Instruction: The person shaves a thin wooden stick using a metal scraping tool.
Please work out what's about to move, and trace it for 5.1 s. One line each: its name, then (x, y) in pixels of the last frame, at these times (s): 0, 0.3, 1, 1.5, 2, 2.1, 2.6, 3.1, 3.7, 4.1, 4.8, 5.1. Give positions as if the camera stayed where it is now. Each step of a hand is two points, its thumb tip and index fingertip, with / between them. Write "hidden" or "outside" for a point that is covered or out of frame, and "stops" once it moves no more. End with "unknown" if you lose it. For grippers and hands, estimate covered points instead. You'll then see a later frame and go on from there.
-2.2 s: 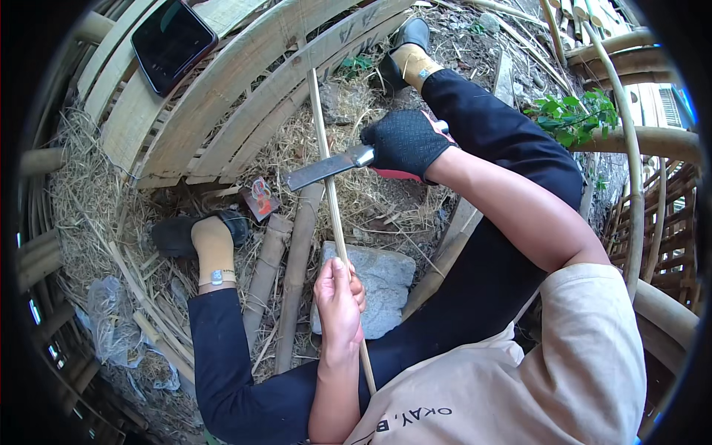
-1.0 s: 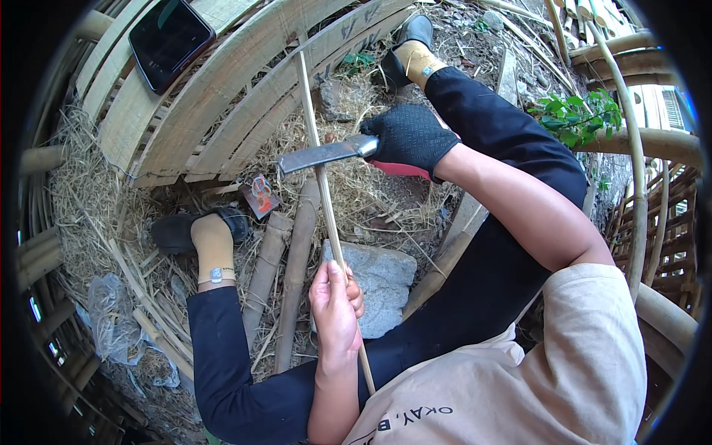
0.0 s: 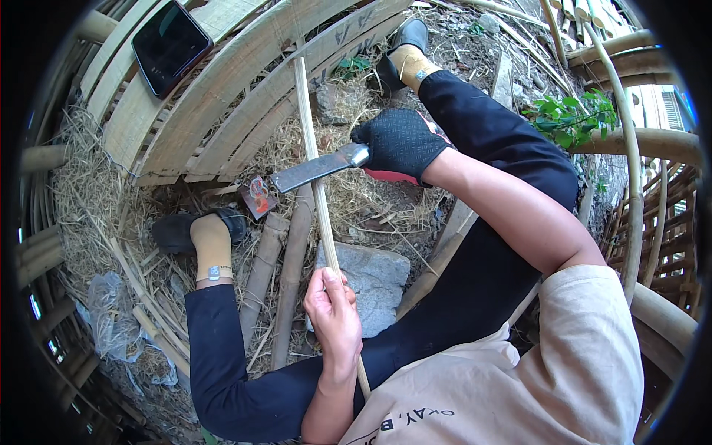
thin pale bamboo stick: (323, 215) (321, 216) (310, 217) (324, 227) (330, 218) (319, 215) (333, 218) (337, 214) (349, 216) (361, 217) (333, 212) (327, 214)
flat metal scraping knife: (338, 161) (335, 159) (328, 159) (343, 161) (344, 111) (332, 146) (343, 123) (355, 87) (377, 53) (384, 43) (407, 35) (360, 151)
left hand: (326, 269)/(344, 284) (327, 268)/(343, 284) (318, 269)/(336, 280) (331, 275)/(347, 289) (336, 273)/(352, 284) (326, 272)/(344, 282) (340, 283)/(356, 299) (345, 293)/(360, 308) (353, 298)/(367, 310) (365, 300)/(376, 313) (341, 282)/(357, 295) (331, 269)/(347, 282)
right hand: (367, 157)/(369, 151) (366, 151)/(366, 147) (365, 158)/(364, 150) (373, 152)/(373, 147) (369, 119)/(370, 111) (363, 144)/(364, 135) (371, 124)/(372, 119) (384, 93)/(386, 82) (398, 66)/(399, 55) (405, 61)/(409, 55) (425, 59)/(433, 52) (378, 159)/(382, 144)

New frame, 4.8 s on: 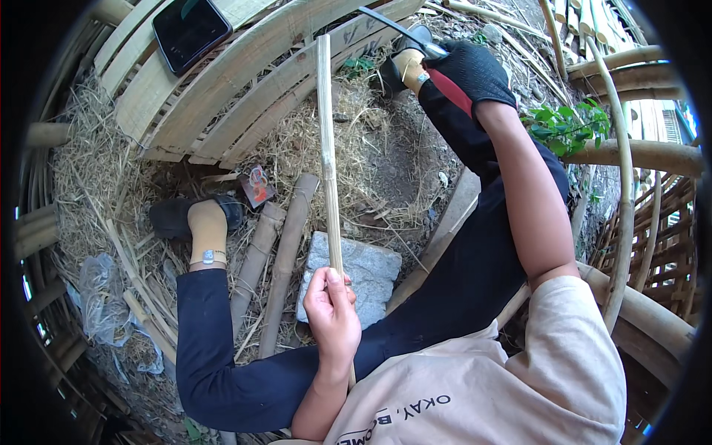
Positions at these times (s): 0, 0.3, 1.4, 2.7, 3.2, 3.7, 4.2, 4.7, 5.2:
thin pale bamboo stick: (332, 200) (325, 202) (329, 210) (335, 210) (328, 211) (336, 211) (354, 204) (313, 214) (315, 215)
flat metal scraping knife: (414, 39) (361, 145) (348, 145) (365, 119) (355, 149) (355, 101) (400, 44) (345, 131) (339, 144)
left hand: (335, 269)/(349, 283) (326, 257)/(341, 270) (331, 262)/(346, 277) (336, 263)/(351, 275) (330, 265)/(346, 280) (338, 273)/(353, 290) (350, 272)/(361, 287) (327, 261)/(321, 255) (325, 262)/(328, 272)
right hand: (429, 62)/(437, 56) (378, 153)/(382, 139) (372, 148)/(378, 141) (372, 134)/(382, 122) (377, 149)/(380, 141) (378, 110)/(379, 106) (406, 63)/(415, 60) (368, 134)/(374, 125) (363, 149)/(370, 139)

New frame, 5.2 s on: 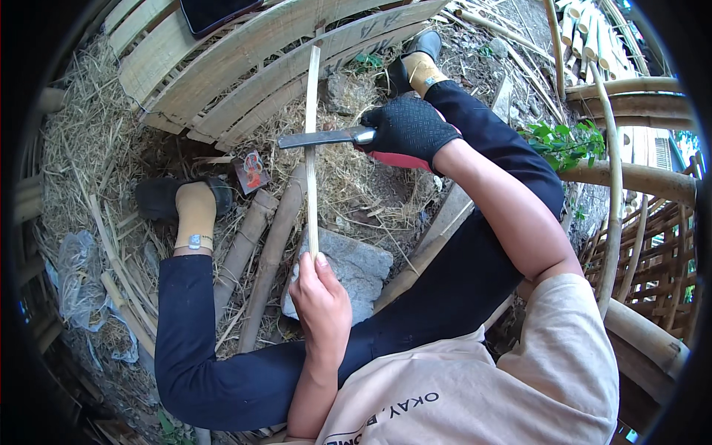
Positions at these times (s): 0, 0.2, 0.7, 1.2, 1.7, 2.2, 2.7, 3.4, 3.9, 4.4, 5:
thin pale bamboo stick: (313, 206) (312, 208) (346, 216) (352, 199) (318, 208) (317, 211) (319, 215) (321, 205) stops
flat metal scraping knife: (343, 136) (340, 140) (377, 88) (412, 52) (347, 137) (343, 148) (343, 147) (348, 138) (343, 141) (343, 143) (351, 135)
left hand: (320, 255)/(322, 266) (319, 259)/(321, 269) (345, 273)/(345, 281) (347, 273)/(346, 282) (321, 259)/(323, 268) (322, 260)/(322, 264) (323, 263)/(326, 272) (322, 263)/(330, 274) (324, 264)/(318, 253) (325, 269)/(322, 256) (322, 262)/(323, 253)
right hand: (368, 143)/(374, 135) (370, 148)/(374, 140) (410, 100)/(409, 97) (436, 70)/(441, 67) (367, 142)/(377, 134) (374, 151)/(376, 146) (375, 145)/(377, 140) (369, 138)/(371, 131) (367, 142)/(369, 134) (372, 140)/(373, 135) (378, 131)/(375, 123)

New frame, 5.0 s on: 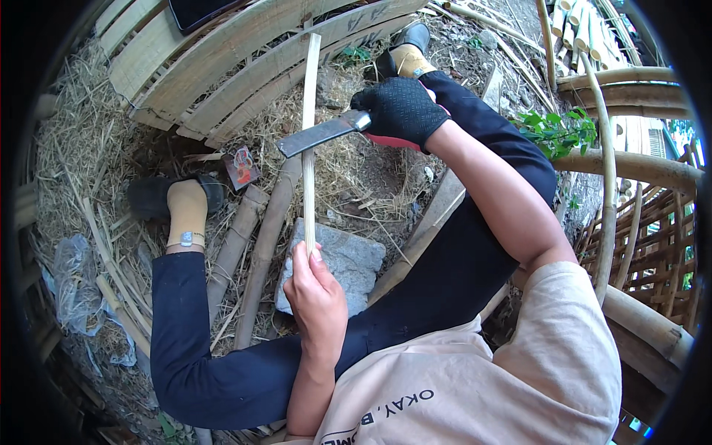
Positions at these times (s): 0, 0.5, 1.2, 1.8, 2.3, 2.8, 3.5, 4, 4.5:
flat metal scraping knife: (339, 127) (335, 129) (332, 138) (332, 141) (333, 135) (339, 124) (344, 116) (358, 76) (325, 125)
right hand: (366, 122)/(363, 114) (364, 127)/(363, 119) (366, 129)/(363, 122) (361, 135)/(362, 128) (366, 131)/(366, 126) (369, 123)/(371, 118) (381, 102)/(381, 100) (383, 92)/(383, 89) (355, 130)/(364, 123)

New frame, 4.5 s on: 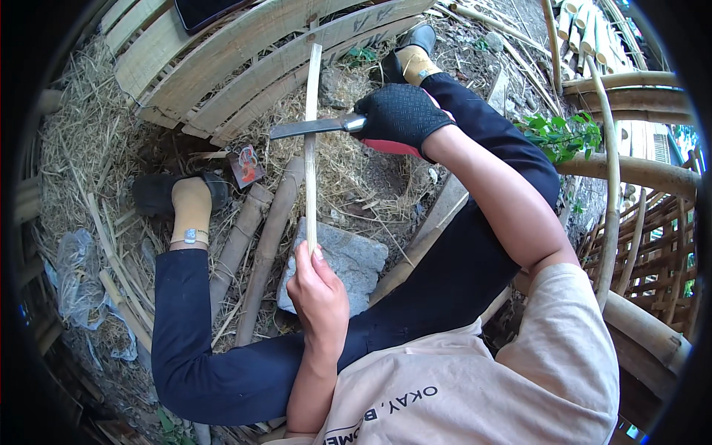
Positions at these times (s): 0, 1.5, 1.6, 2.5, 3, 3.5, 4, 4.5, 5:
thin pale bamboo stick: (311, 200) (314, 202) (318, 201) (329, 199) (321, 204) (321, 199) (316, 206) (316, 201) (326, 211)
flat metal scraping knife: (333, 125) (330, 131) (334, 130) (369, 77) (346, 116) (367, 78) (343, 126) (344, 109) (358, 96)
left hand: (317, 252)/(314, 242) (319, 252)/(313, 239) (321, 253)/(316, 240) (329, 249)/(333, 249) (328, 261)/(331, 264) (325, 249)/(334, 257) (325, 262)/(333, 268) (322, 266)/(332, 270) (331, 278)/(338, 281)
right hand: (362, 130)/(371, 124) (358, 136)/(364, 130) (365, 135)/(369, 130) (385, 95)/(392, 84) (380, 110)/(384, 106) (383, 95)/(389, 87) (371, 122)/(375, 117) (380, 108)/(379, 105) (392, 100)/(390, 97)

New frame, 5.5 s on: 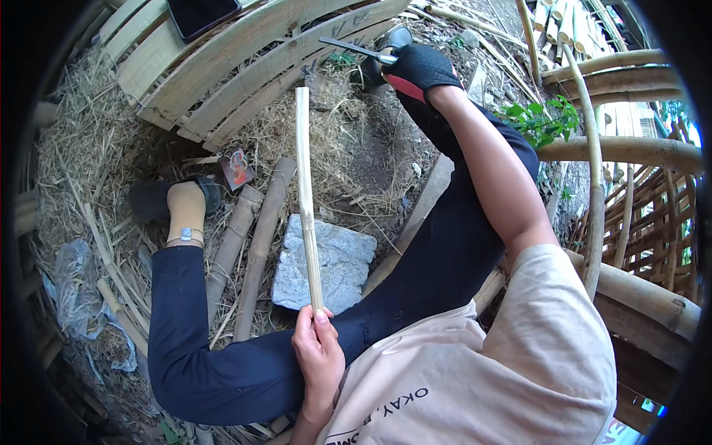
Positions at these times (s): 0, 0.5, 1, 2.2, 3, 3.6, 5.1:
thin pale bamboo stick: (308, 234) (307, 227) (330, 228) (306, 214) (304, 228) (311, 235) (297, 229)
flat metal scraping knife: (370, 53) (319, 136) (349, 94) (321, 146) (322, 159) (331, 115) (321, 162)
left hand: (324, 312)/(332, 319) (318, 292)/(322, 292) (331, 301)/(332, 296) (316, 266)/(318, 283) (314, 268)/(318, 280) (318, 278)/(326, 291) (313, 277)/(319, 288)
right hand: (393, 70)/(394, 66) (346, 137)/(351, 132) (378, 97)/(380, 96) (343, 150)/(350, 139) (352, 153)/(355, 148) (349, 125)/(356, 120) (347, 157)/(349, 150)

